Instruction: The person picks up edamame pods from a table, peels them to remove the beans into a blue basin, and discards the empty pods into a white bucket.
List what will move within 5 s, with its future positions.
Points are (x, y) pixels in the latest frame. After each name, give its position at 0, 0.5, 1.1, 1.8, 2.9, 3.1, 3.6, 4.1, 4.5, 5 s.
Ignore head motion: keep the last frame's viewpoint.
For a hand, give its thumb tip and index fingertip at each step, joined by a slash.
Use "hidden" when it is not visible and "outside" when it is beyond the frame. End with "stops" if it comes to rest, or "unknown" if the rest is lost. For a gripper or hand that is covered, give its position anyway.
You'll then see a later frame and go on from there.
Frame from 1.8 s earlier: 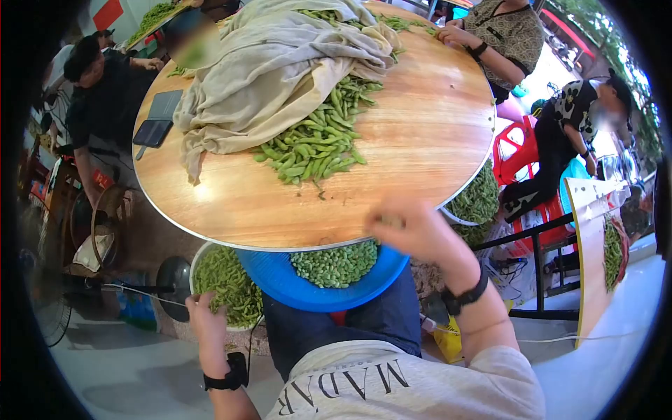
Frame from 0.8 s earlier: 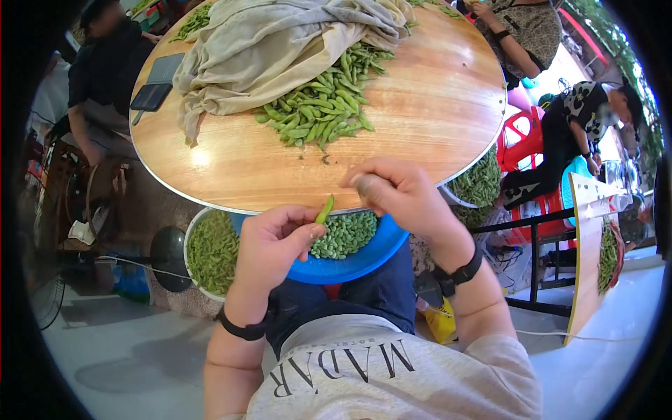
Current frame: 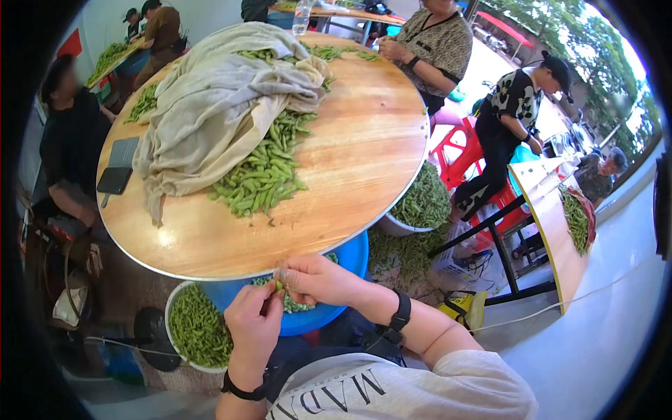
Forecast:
green edamame pod: hidden hidden hidden hidden (272, 202) (271, 200) (266, 255) (268, 279) (266, 284) (265, 285)
left hand: (277, 292)/(273, 284) (275, 296)/(275, 294) (269, 281)/(273, 280) (274, 293)/(262, 279) (251, 283)/(254, 277) (257, 275)/(259, 268) (261, 271)/(258, 259) (268, 292)/(263, 281) (267, 295)/(261, 287) (267, 294)/(263, 287)
right hand: (279, 271)/(287, 290) (278, 283)/(289, 292) (280, 280)/(286, 280) (287, 291)/(286, 289) (287, 203)/(283, 199) (281, 201)/(278, 197) (276, 240)/(279, 244) (272, 264)/(282, 289) (268, 275)/(278, 292) (274, 271)/(279, 291)

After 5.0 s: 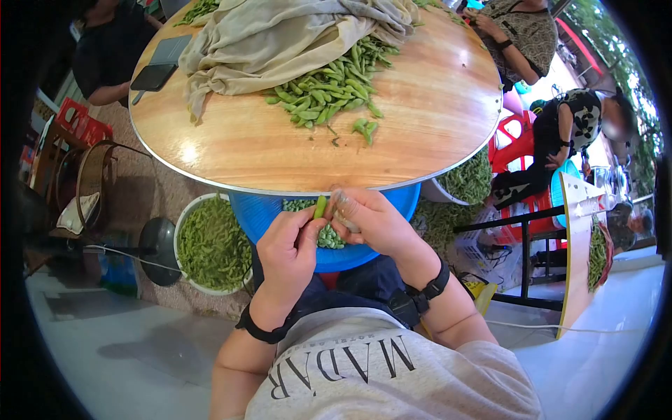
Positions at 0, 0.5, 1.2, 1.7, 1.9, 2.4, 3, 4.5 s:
green edamame pod: (320, 208) (324, 210) (319, 220) (324, 233) (322, 231) (293, 224) (246, 217) hidden
green edamame pod: hidden hidden hidden hidden hidden (359, 126) (361, 123) (313, 239)
left hand: (318, 220)/(316, 210) (322, 223)/(319, 211) (308, 216)/(313, 223) (313, 231)/(319, 242) (320, 232)/(325, 240) (290, 230)/(289, 224) (237, 221)/(243, 219) (309, 251)/(306, 239)
right hand: (337, 194)/(334, 219) (334, 199)/(328, 221) (325, 222)/(327, 233) (326, 243)/(326, 229) (330, 239)/(327, 228) (339, 223)/(335, 212) (365, 109)/(360, 103) (314, 226)/(327, 247)

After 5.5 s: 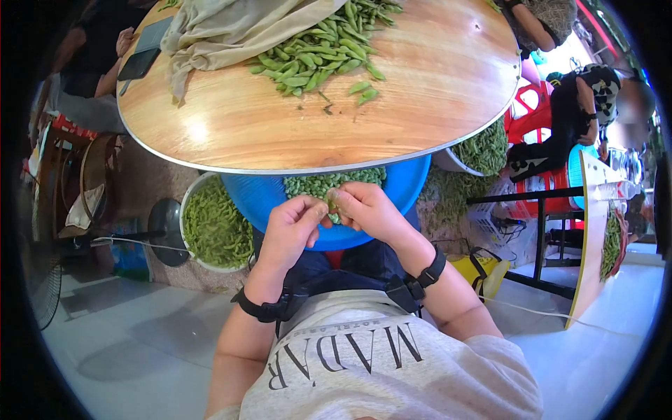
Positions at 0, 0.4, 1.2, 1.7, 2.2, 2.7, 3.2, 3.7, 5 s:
green edamame pod: (331, 209) (327, 209) (328, 208) (314, 207) (294, 209) (283, 208) (255, 200) hidden hidden
green edamame pod: (358, 87) (358, 87) (358, 87) (358, 87) (358, 87) (358, 87) (358, 87) (354, 92) (301, 196)
left hand: (322, 205)/(327, 214) (325, 202)/(329, 207) (317, 212)/(319, 206) (290, 209)/(299, 207) (268, 203)/(269, 204) (267, 211)/(268, 204) (251, 203)/(250, 196) (230, 191)/(236, 180) (292, 207)/(290, 199)
right hand: (333, 194)/(337, 212) (333, 202)/(335, 193) (324, 203)/(325, 209) (303, 208)/(304, 206) (274, 205)/(279, 199) (323, 198)/(322, 195) (347, 205)/(340, 196) (364, 86)/(363, 81) (296, 170)/(306, 206)

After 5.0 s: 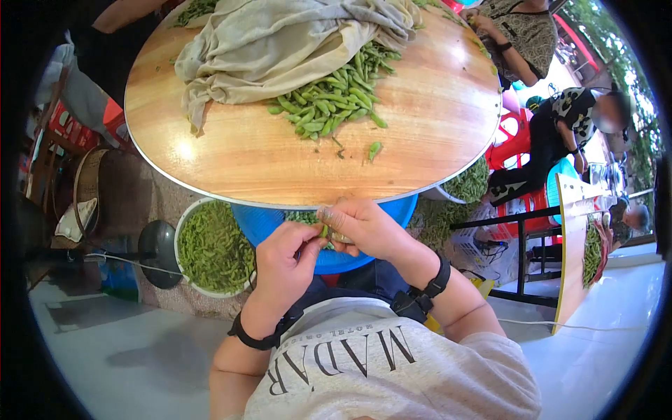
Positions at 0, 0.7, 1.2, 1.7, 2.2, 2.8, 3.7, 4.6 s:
green edamame pod: (324, 229) (327, 233) (340, 234) hidden hidden hidden hidden hidden
green edamame pod: (374, 150) (374, 150) (374, 150) (373, 147) (348, 174) (309, 217) (312, 222) (267, 233)
left hand: (318, 238)/(317, 231) (319, 234)/(321, 233) (337, 238)/(337, 228) (223, 235)/(220, 228) (335, 233)/(338, 230) (303, 230)/(298, 219) (308, 229)/(310, 229) (270, 240)/(265, 232)
right hand: (325, 208)/(328, 238) (328, 240)/(341, 235) (345, 238)/(348, 231) (387, 146)/(383, 137) (351, 224)/(341, 210) (312, 198)/(318, 228) (314, 218)/(323, 231) (366, 223)/(361, 211)

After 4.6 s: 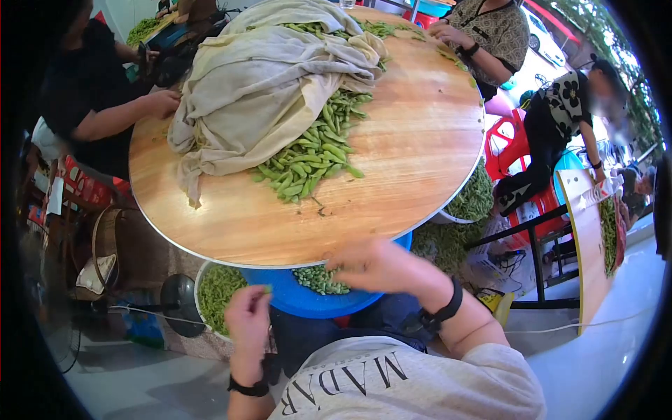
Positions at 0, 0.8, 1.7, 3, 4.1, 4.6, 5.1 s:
green edamame pod: hidden (338, 149) (301, 268) (311, 278) (326, 288) (329, 281) (330, 272)
left hand: (268, 295)/(263, 289) (310, 259)/(305, 241) (297, 279)/(293, 269) (304, 281)/(310, 278) (312, 284)/(321, 296) (325, 281)/(326, 290) (329, 274)/(331, 281)
right hand: (341, 278)/(336, 267) (338, 154)/(343, 148) (303, 251)/(314, 274) (318, 271)/(320, 276) (332, 303)/(342, 302) (337, 290)/(335, 277) (338, 280)/(336, 271)

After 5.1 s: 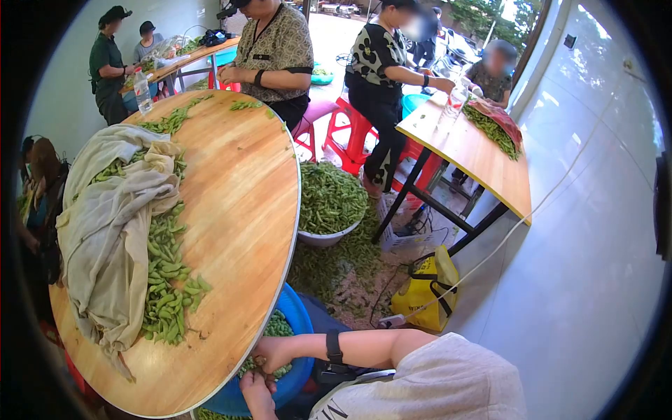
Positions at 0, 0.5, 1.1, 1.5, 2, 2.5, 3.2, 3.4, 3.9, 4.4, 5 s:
green edamame pod: (255, 367) (255, 365) (255, 363) (255, 361) (253, 369) (253, 376) (256, 385) (251, 386) (253, 390) (256, 374) (228, 399)
left hand: (256, 369)/(262, 374) (249, 364)/(248, 362) (253, 362)/(248, 356) (256, 367)/(258, 369) (250, 375)/(258, 377) (248, 377)/(251, 375) (255, 388)/(255, 387) (249, 388)/(250, 387) (246, 392)/(247, 389) (250, 379)/(253, 381) (226, 405)/(227, 406)
right hand: (266, 370)/(260, 363) (259, 362)/(239, 348) (256, 352)/(245, 344) (261, 354)/(254, 349) (250, 359)/(251, 360) (253, 375)/(256, 373) (256, 381)/(258, 381) (247, 383)/(247, 385) (247, 387)/(252, 389) (266, 380)/(270, 375) (266, 374)/(262, 367)

